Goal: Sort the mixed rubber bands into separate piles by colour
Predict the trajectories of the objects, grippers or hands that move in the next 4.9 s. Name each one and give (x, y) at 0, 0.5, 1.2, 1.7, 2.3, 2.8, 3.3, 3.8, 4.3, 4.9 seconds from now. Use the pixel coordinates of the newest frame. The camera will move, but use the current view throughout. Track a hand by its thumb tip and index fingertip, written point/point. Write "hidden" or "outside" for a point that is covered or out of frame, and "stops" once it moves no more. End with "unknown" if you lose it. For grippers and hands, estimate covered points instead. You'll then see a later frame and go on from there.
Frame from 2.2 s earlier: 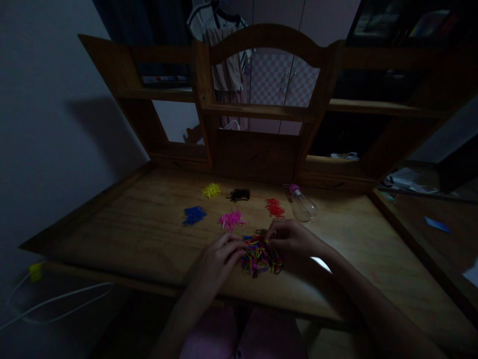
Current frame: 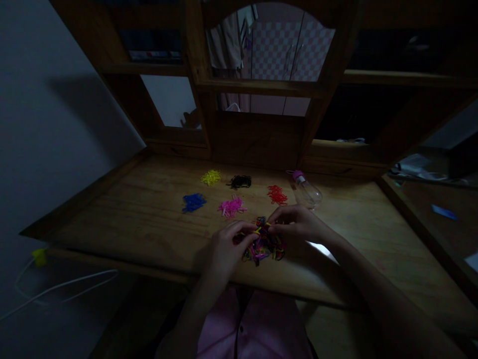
yellow rubber band: (256, 231) (259, 229) (264, 232) (265, 228) (209, 176) hidden hidden hidden hidden hidden
left hand: (257, 234)/(257, 230) (257, 232)/(260, 226) (265, 236)/(267, 229) (260, 234)/(262, 230) (210, 176)/(210, 174) (212, 178)/(210, 178) (246, 245)/(252, 236) (248, 241)/(253, 238) (249, 241)/(259, 240) (249, 242)/(259, 240)
right hand: (272, 229)/(269, 226) (270, 231)/(265, 225) (270, 233)/(271, 229) (272, 234)/(270, 226) (285, 206)/(278, 213) (288, 202)/(282, 210) (273, 219)/(270, 223) (276, 214)/(273, 222) stops

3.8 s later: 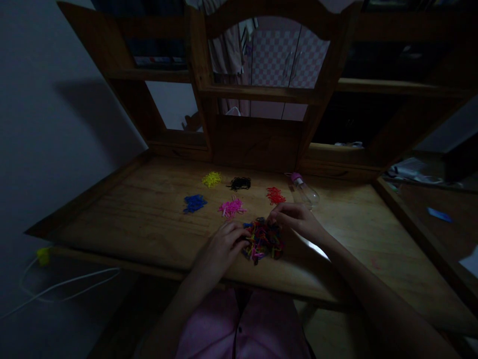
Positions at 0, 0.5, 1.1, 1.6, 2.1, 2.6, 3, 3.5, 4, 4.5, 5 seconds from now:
left hand: (247, 241)/(252, 238) (248, 241)/(257, 239) (248, 242)/(258, 239) (245, 235)/(247, 235) (242, 232)/(246, 232) (242, 233)/(246, 235) (242, 231)/(247, 234) (255, 231)/(256, 236) (257, 227)/(257, 233) (228, 223)/(227, 227) (222, 226)/(222, 230)
right hand: (274, 214)/(271, 222) (274, 213)/(271, 221) (274, 215)/(271, 222) (274, 215)/(270, 222) (273, 215)/(270, 223) (273, 215)/(270, 223) (273, 215)/(270, 223) (262, 240)/(260, 229) (264, 231)/(265, 232) (267, 249)/(259, 244) (268, 238)/(266, 238)

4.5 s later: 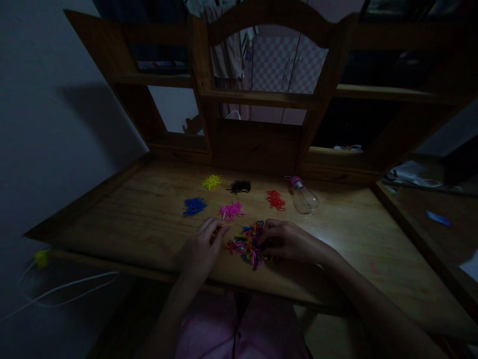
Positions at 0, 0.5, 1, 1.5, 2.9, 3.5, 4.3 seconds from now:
black rubber band: (258, 245) (264, 243) (270, 209) (247, 184) hidden hidden hidden
left hand: (228, 227)/(228, 231) (222, 230)/(222, 234) (217, 228)/(220, 233) (216, 226)/(220, 231) (235, 240)/(229, 255) stops
right hand: (267, 253)/(259, 248) (268, 242)/(266, 241) (271, 207)/(269, 208) (250, 181)/(249, 183) (279, 249)/(277, 243) (286, 244)/(279, 237) (290, 241)/(283, 236)

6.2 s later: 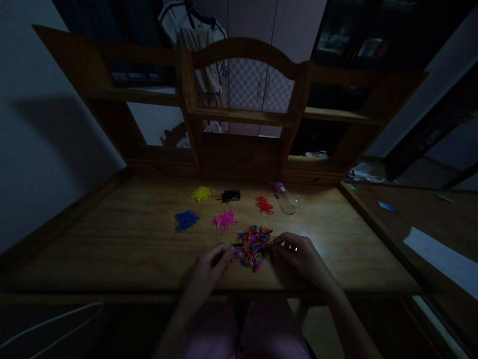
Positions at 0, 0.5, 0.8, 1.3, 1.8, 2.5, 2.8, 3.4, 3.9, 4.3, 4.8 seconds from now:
left hand: (232, 250)/(231, 263) (232, 250)/(231, 263) (233, 250)/(231, 263) (233, 250)/(230, 264) (232, 250)/(230, 264) (233, 250)/(230, 264) (232, 250)/(230, 263) (228, 243)/(230, 239) (233, 243)/(233, 244) (233, 242)/(232, 242) (234, 242)/(236, 239)
right hand: (278, 248)/(274, 249) (283, 246)/(274, 232) (278, 246)/(265, 235) (278, 241)/(267, 239) (271, 242)/(261, 241) (278, 237)/(275, 238) (277, 240)/(272, 237) (288, 231)/(283, 230) (287, 237)/(286, 237) (279, 252)/(278, 254) (263, 256)/(256, 261)

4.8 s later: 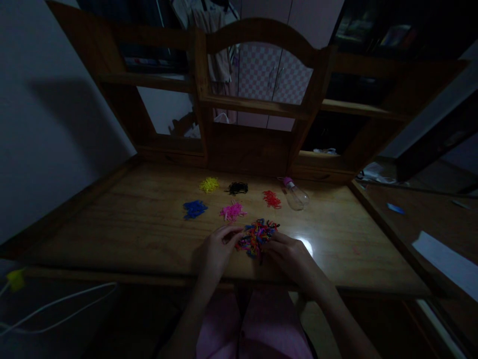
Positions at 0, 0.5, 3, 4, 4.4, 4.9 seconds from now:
yellow rubber band: hidden (274, 237) (212, 167) hidden hidden hidden
left hand: (242, 234)/(244, 231) (241, 233)/(242, 232) (226, 240)/(229, 240) (254, 256)/(256, 247) (253, 250)/(256, 250) (263, 262)/(264, 260)
right hand: (270, 250)/(263, 254) (274, 240)/(272, 241) (216, 159)/(213, 163) (282, 200)/(284, 210) stops

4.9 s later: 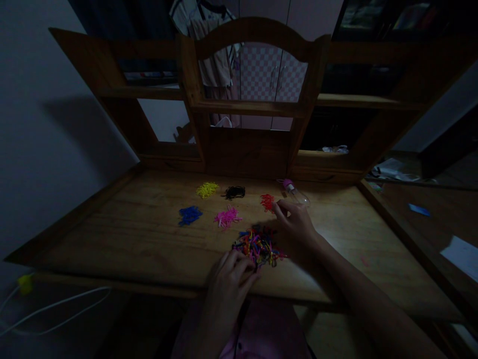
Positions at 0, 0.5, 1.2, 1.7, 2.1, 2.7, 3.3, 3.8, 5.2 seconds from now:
black rubber band: hidden (253, 267) (232, 191) hidden hidden hidden hidden hidden hidden
black rubber band: hidden hidden hidden hidden hidden hidden (267, 221) (254, 209) hidden
left hand: (256, 272)/(256, 270) (250, 266)/(250, 270) (232, 193)/(232, 193) (254, 214)/(254, 214) (255, 226)/(258, 226) (254, 225)/(262, 222) (259, 225)/(265, 227) (248, 211)/(252, 212) (276, 233)/(276, 230)
right hand: (275, 206)/(279, 217) (275, 207)/(278, 216) (275, 207)/(280, 217) (278, 205)/(282, 215) (283, 201)/(287, 212) (283, 200)/(287, 211) (283, 200)/(288, 211) (284, 200)/(287, 211) (285, 199)/(285, 206)

